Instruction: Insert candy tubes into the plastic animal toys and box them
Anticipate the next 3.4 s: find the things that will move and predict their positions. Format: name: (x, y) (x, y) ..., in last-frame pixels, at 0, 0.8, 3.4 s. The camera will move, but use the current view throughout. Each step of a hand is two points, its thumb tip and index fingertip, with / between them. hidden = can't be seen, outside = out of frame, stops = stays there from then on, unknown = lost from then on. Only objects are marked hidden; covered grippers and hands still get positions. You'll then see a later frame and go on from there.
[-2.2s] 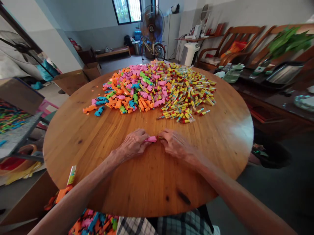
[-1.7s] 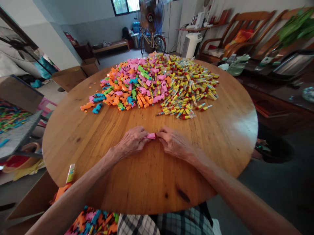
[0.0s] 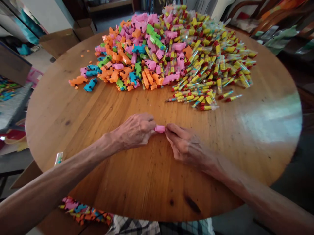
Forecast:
pink plastic animal toy: (159, 129) (45, 169) hidden
left hand: (155, 128)/(149, 133) (67, 114)/(60, 117) unknown
right hand: (170, 140)/(162, 139) (162, 143)/(157, 136) unknown

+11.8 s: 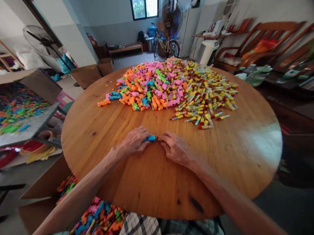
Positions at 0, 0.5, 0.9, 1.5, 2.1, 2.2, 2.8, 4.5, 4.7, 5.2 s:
blue plastic animal toy: (151, 138) (152, 138) (152, 138) (153, 138) (153, 137) (153, 138) (154, 138) (157, 141) (160, 142) (160, 139)
yellow candy tube: (158, 138) (158, 138) (158, 138) hidden hidden hidden hidden (165, 142) (153, 146) (121, 158)
left hand: (151, 141)/(150, 141) (152, 140)/(153, 139) (153, 140)/(154, 139) (153, 139)/(153, 140) (153, 139)/(154, 140) (153, 139)/(153, 140) (153, 139)/(154, 140) (160, 144)/(158, 143) (158, 143)/(156, 144) (161, 140)/(161, 143)
right hand: (164, 143)/(157, 140) (164, 143)/(157, 142) (163, 143)/(157, 142) (164, 145)/(158, 142) (164, 145)/(157, 143) (165, 145)/(157, 142) (165, 142)/(159, 141) (170, 149)/(165, 145) (171, 150)/(167, 147) (172, 151)/(167, 150)

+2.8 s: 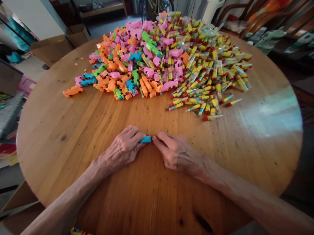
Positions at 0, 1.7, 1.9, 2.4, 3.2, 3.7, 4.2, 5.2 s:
blue plastic animal toy: (145, 140) (150, 145) (153, 144) (154, 142) outside hidden hidden hidden
yellow candy tube: hidden (160, 144) (145, 152) (101, 174) (17, 216) hidden hidden hidden
orange plastic animal toy: (73, 91) (73, 91) (73, 91) (73, 91) (73, 91) (73, 91) (94, 119) (131, 141)
yellow candy tube: hidden hidden hidden hidden hidden (167, 115) (160, 122) (144, 138)
left hand: (144, 142)/(146, 142) (153, 149)/(151, 147) (151, 146)/(149, 147) (154, 144)/(154, 147) outside/(1, 228) (68, 102)/(61, 91) (91, 121)/(91, 117) (136, 145)/(135, 143)
right hand: (161, 145)/(153, 141) (167, 152)/(160, 147) (169, 154)/(163, 150) (170, 155)/(164, 152) (171, 109)/(173, 110) (171, 117)/(166, 115) unknown

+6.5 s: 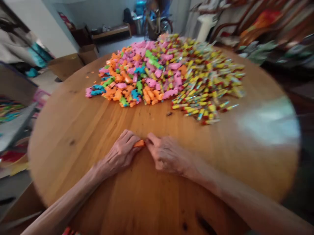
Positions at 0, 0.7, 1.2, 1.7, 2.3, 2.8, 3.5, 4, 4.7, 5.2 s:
yellow candy tube: (103, 162) (49, 188) hidden hidden hidden hidden hidden hidden hidden hidden
orange plastic animal toy: hidden hidden hidden hidden (161, 129) (162, 137) (163, 137) (164, 137) hidden hidden
yellow candy tube: hidden (203, 124) (191, 131) (182, 135) (177, 133) (170, 136) hidden hidden hidden hidden
yellow candy tube: hidden hidden hidden hidden hidden hidden hidden hidden (198, 124) (192, 130)
left hand: (138, 147)/(141, 146) (75, 176)/(72, 164) (152, 100)/(157, 94) (154, 104)/(159, 105) (162, 131)/(160, 127) (164, 140)/(163, 139) (165, 140)/(162, 141) (165, 139)/(161, 141) (128, 120)/(124, 119) (143, 101)/(139, 101)
right hand: (154, 154)/(149, 152) (212, 134)/(201, 125) (205, 139)/(191, 133) (195, 149)/(182, 142) (184, 138)/(177, 135) (178, 140)/(170, 137) (178, 145)/(172, 143) (175, 146)/(168, 143) (198, 131)/(195, 133) (201, 139)/(193, 136)

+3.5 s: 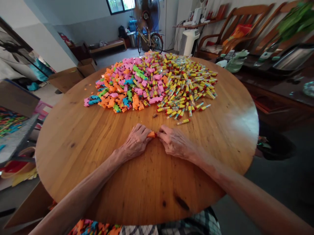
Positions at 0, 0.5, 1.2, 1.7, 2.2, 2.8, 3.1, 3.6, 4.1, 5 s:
orange plastic animal toy: hidden hidden hidden hidden (134, 130) (144, 137) (145, 137) (146, 137) (144, 137) hidden
yellow candy tube: hidden hidden (181, 121) (178, 128) (167, 138) (153, 134) (153, 135) hidden hidden (90, 171)
left hand: (152, 136)/(151, 137) (152, 136)/(150, 138) (121, 121)/(118, 121) (135, 105)/(131, 106) (126, 133)/(128, 133) (144, 139)/(144, 139) (145, 139)/(145, 140) (145, 139)/(145, 139) (145, 138)/(146, 139) (127, 120)/(126, 121)
right hand: (164, 140)/(160, 140) (161, 141)/(156, 139) (182, 127)/(180, 129) (184, 135)/(178, 132) (172, 141)/(169, 142) (158, 138)/(152, 137) (156, 139)/(151, 138) (156, 141)/(151, 141) (156, 144)/(151, 142) (168, 118)/(169, 119)

